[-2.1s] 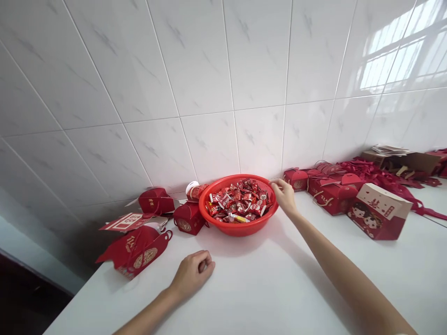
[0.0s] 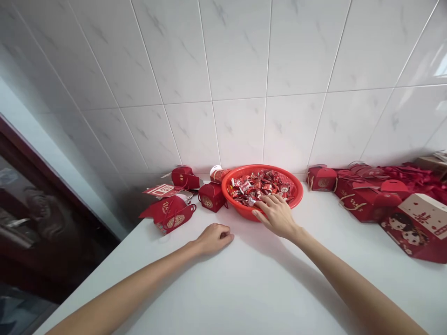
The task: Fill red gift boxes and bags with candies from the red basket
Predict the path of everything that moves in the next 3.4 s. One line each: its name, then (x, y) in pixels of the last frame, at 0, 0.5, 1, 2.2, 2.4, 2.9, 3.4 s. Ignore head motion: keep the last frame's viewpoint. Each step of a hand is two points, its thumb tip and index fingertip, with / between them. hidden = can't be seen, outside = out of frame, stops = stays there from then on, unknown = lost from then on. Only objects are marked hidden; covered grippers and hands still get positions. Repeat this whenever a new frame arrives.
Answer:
red gift box with red cord handles: (174, 214) (181, 215) (247, 253) (246, 251) (253, 255) (244, 243) (239, 241)
left hand: (230, 235)/(220, 242) (185, 213)/(195, 210) (225, 232)/(226, 238) (254, 236)/(241, 255) (255, 254)/(246, 268) (238, 234)/(232, 249) (232, 237)/(237, 218)
right hand: (253, 208)/(254, 207) (252, 209)/(257, 209) (256, 206)/(254, 203) (273, 260)/(265, 230) (257, 239)/(249, 237) (254, 254)/(244, 249) (243, 263)/(247, 226)

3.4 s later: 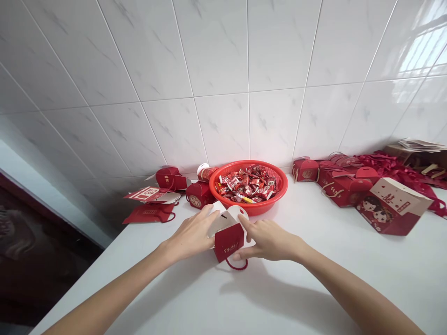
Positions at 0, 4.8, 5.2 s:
red gift box with red cord handles: (228, 236) (240, 236) (240, 236)
right hand: (232, 258)/(236, 222) (243, 192)/(242, 193) (244, 192)/(243, 192)

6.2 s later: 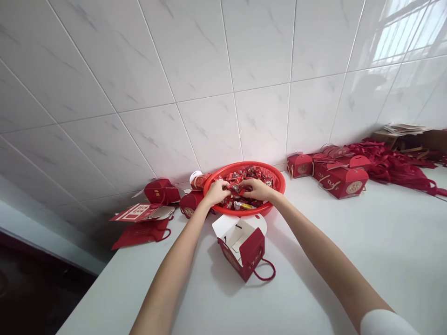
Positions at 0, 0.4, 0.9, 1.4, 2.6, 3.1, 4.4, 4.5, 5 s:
white and red snack packet: hidden (236, 181) (246, 175) (255, 179) (256, 180) (256, 180) (256, 177) (257, 177) (253, 187)
small red wrapped candies: hidden hidden hidden hidden hidden hidden (237, 181) (236, 179) (228, 197)
left hand: (229, 193)/(231, 193) (229, 183)/(224, 181) (235, 183)/(233, 181) (231, 193)/(236, 179) (229, 199)/(230, 199) (234, 209)/(236, 206) (239, 180)/(235, 181) (238, 178)/(234, 179) (236, 185)/(235, 191)
right hand: (244, 194)/(236, 189) (242, 188)/(238, 173) (250, 172)/(249, 173) (250, 174)/(252, 175) (251, 173)/(255, 176) (252, 173)/(255, 175) (253, 171)/(255, 173) (252, 171)/(254, 172) (246, 178)/(247, 182)

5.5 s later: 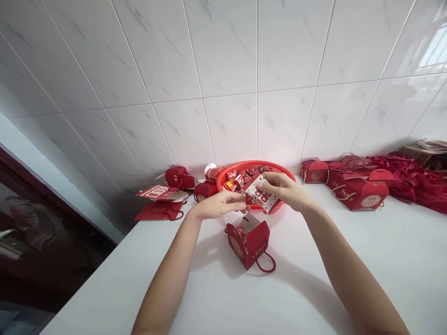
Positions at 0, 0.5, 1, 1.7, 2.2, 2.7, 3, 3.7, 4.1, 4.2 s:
red gift box with red cord handles: (248, 241) (248, 242) (249, 241) (251, 250) (251, 253) (251, 250) (250, 249) stops
white and red snack packet: (261, 194) (249, 207) (246, 233) hidden hidden hidden hidden hidden hidden hidden
left hand: (251, 207)/(250, 213) (235, 227)/(234, 219) (223, 230)/(225, 216) (244, 250)/(246, 242) (249, 248)/(251, 235) (250, 249)/(245, 231) (250, 248)/(245, 231) (251, 247)/(244, 229) (249, 244)/(243, 229) (249, 244)/(243, 229)
right hand: (255, 184)/(264, 190) (243, 202)/(256, 203) (258, 209)/(256, 205) (264, 235)/(265, 226) (272, 239)/(276, 242) (273, 244)/(272, 240) (275, 247)/(267, 243) (274, 250)/(267, 249) (270, 246)/(263, 238) (269, 246)/(261, 236)

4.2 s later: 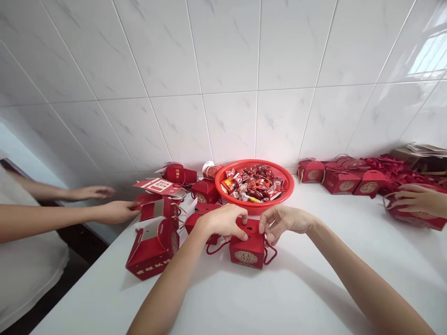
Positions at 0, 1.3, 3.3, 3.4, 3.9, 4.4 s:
red gift box with red cord handles: (248, 245) (288, 225) (321, 179) stops
red gift box with tan rope handles: (197, 221) (197, 221) (203, 225) (202, 225) (241, 238) (251, 242)
left hand: (248, 242)/(242, 227) (283, 222)/(286, 203) unknown
right hand: (270, 243)/(261, 233) (297, 190)/(299, 189) (196, 233)/(196, 213) (196, 239)/(195, 212) unknown

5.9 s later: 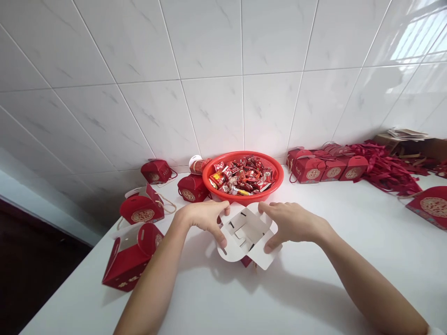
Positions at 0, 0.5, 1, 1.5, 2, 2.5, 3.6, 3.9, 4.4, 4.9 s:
red wrapped candy: hidden hidden hidden hidden hidden hidden (229, 171) (231, 175) (235, 180) (239, 215)
left hand: (223, 246)/(225, 219) (230, 202)/(224, 200) (235, 196)/(240, 192) (244, 186)/(239, 185) (234, 182)/(237, 170) (243, 193)/(247, 180) (229, 171)/(231, 165) (231, 176)/(235, 171) (233, 175)/(237, 170) (243, 189)/(245, 187)
right hand: (267, 251)/(265, 222) (261, 206)/(263, 199) (245, 188)/(247, 186) (250, 167)/(256, 169) (251, 171)/(258, 167) (253, 168)/(253, 163) (253, 168)/(254, 164) (254, 167)/(254, 163) (254, 165)/(255, 164) (248, 164)/(250, 167)

